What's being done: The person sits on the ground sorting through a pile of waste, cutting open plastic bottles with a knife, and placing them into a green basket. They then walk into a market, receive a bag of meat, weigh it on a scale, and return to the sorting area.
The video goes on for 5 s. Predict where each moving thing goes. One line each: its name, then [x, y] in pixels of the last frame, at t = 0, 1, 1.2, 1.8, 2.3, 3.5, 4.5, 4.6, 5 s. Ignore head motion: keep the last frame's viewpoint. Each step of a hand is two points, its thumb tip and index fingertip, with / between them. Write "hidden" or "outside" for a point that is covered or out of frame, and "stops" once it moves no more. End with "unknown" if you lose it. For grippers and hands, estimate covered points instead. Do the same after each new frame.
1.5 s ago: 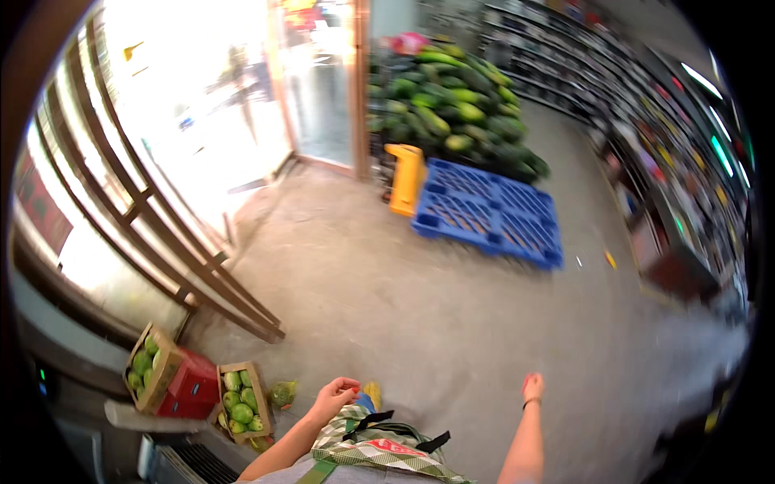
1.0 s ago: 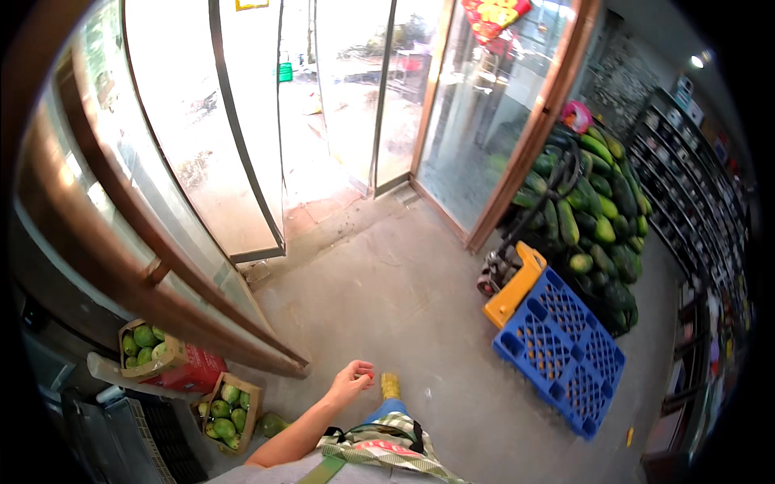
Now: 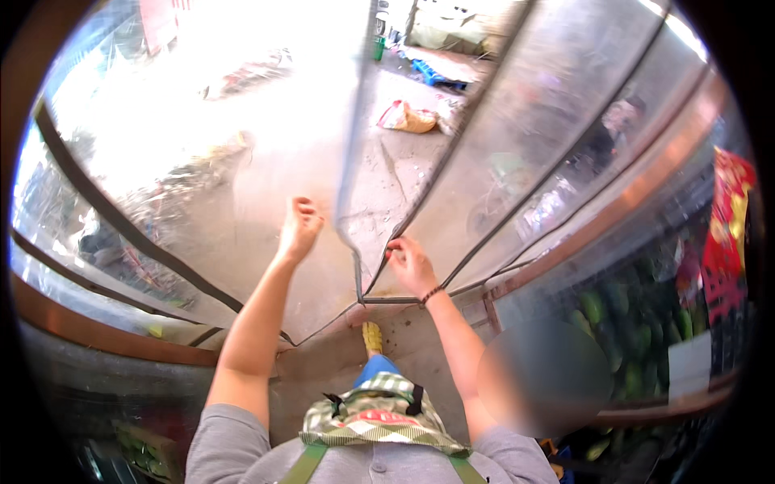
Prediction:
left hand: [306, 222]/[300, 204] [337, 73]/[336, 72] [326, 68]/[325, 68] [298, 37]/[297, 39] [305, 19]/[305, 20] [325, 8]/[325, 9] [362, 16]/[362, 16] [367, 20]/[367, 21] [378, 42]/[375, 43]
right hand: [389, 259]/[390, 246] [414, 171]/[414, 174] [404, 152]/[404, 157] [352, 53]/[351, 54] [351, 59]/[349, 61] [346, 24]/[346, 25] [375, 33]/[374, 35] [376, 36]/[374, 38] [378, 42]/[374, 42]

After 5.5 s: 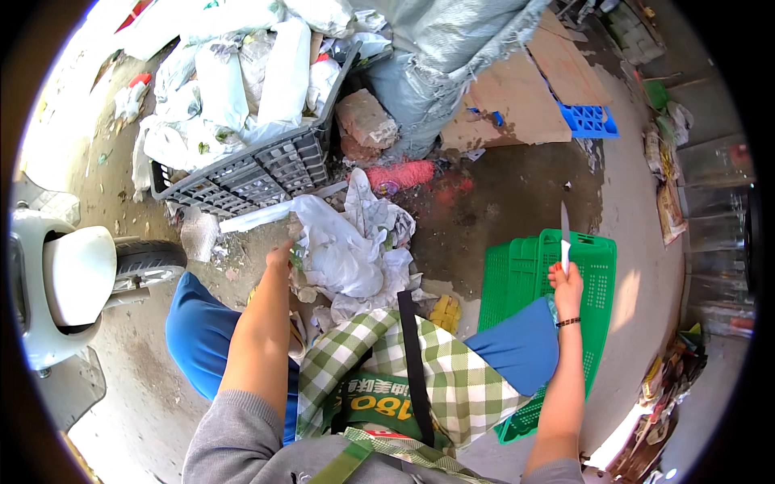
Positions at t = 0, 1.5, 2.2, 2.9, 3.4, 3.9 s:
white-handled knife: [566, 240] hidden [367, 266] [364, 257] [371, 260] [374, 281]
green plastic bottle: [303, 254] [371, 314] [359, 320] [348, 303] [331, 281] [342, 279]
white plastic and paper wrapping: [337, 248] [392, 289] [389, 277] [381, 270] [356, 279] [359, 269]
left hand: [295, 242]/[290, 252] [334, 298]/[316, 303] [313, 295]/[296, 299] [303, 288]/[288, 298] [267, 272]/[261, 279] [276, 265]/[277, 265]
right hand: [558, 265]/[557, 270] [383, 292]/[387, 294] [363, 280]/[368, 283] [354, 265]/[359, 270] [364, 275]/[374, 266] [362, 286]/[363, 291]

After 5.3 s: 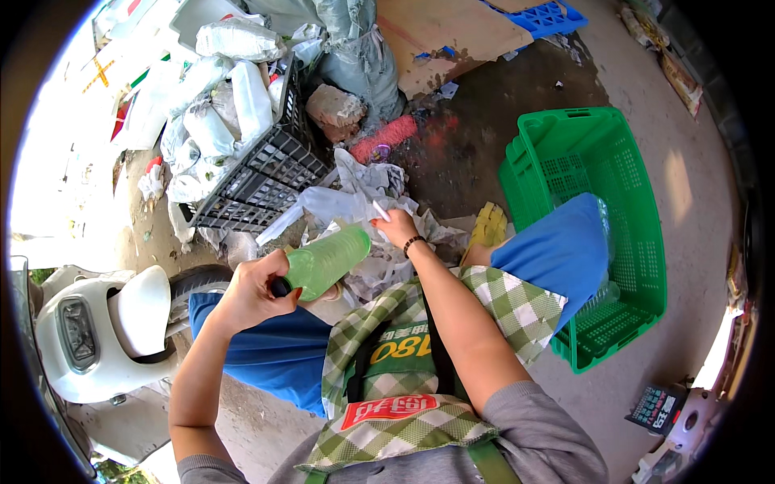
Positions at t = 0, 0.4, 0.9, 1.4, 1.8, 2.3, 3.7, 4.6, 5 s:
white-handled knife: [374, 203] [360, 242] [349, 225] [419, 173] [440, 137] [425, 142] [500, 51] [522, 59] [521, 61]
green plastic bottle: [325, 261] [343, 293] [307, 251] [355, 182] [409, 164] [405, 167] [464, 105] [471, 80] [483, 79]
left hand: [292, 291]/[274, 281] [310, 321]/[310, 303] [255, 253]/[242, 256] [308, 171]/[305, 180] [383, 171]/[388, 177] [376, 173]/[380, 179] [438, 125]/[428, 84] [444, 83]/[448, 60] [461, 72]/[465, 65]
right hand: [374, 225]/[376, 225] [369, 257]/[374, 252] [357, 232]/[351, 248] [418, 182]/[418, 192] [443, 137]/[451, 138] [427, 141]/[434, 139] [503, 66]/[506, 74] [517, 67]/[515, 76] [512, 69]/[512, 78]

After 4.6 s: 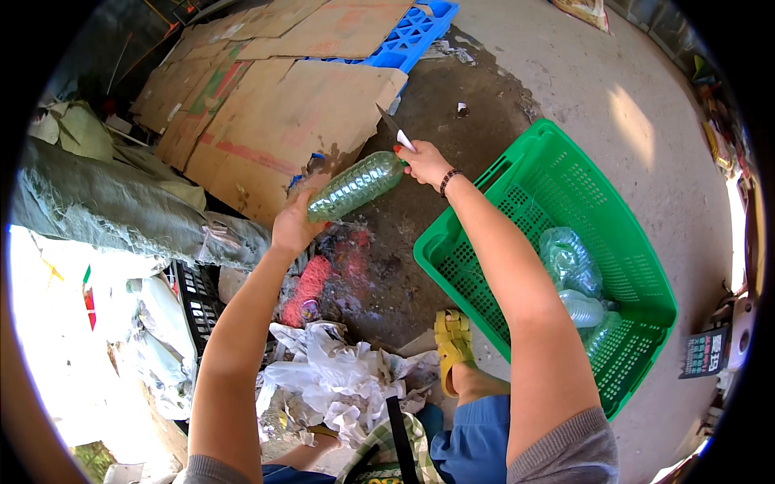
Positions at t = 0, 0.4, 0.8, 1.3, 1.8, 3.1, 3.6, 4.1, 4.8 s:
white-handled knife: [397, 131] [395, 139] [397, 146] [420, 163] [664, 328] [367, 444] [348, 424] [257, 422] [305, 416]
green plastic bottle: [356, 186] [366, 182] [343, 215] [356, 223] [603, 316] [603, 316] [603, 316] [603, 316] hidden
bottle wrapped in white plastic: hidden hidden hidden [167, 433] [167, 433] [163, 389] [154, 413] [143, 448] outside
left hand: [323, 220]/[314, 189] [330, 205]/[331, 191] [304, 266]/[292, 242] [283, 327]/[249, 304] [193, 385]/[189, 379] [162, 373]/[142, 365] unknown
right hand: [394, 148]/[399, 158] [388, 160]/[396, 167] [402, 174]/[409, 175] [433, 209]/[441, 210] [663, 347]/[680, 323] [385, 466]/[377, 452] [369, 448]/[358, 438] [264, 436]/[251, 424] [306, 419]/[305, 415]

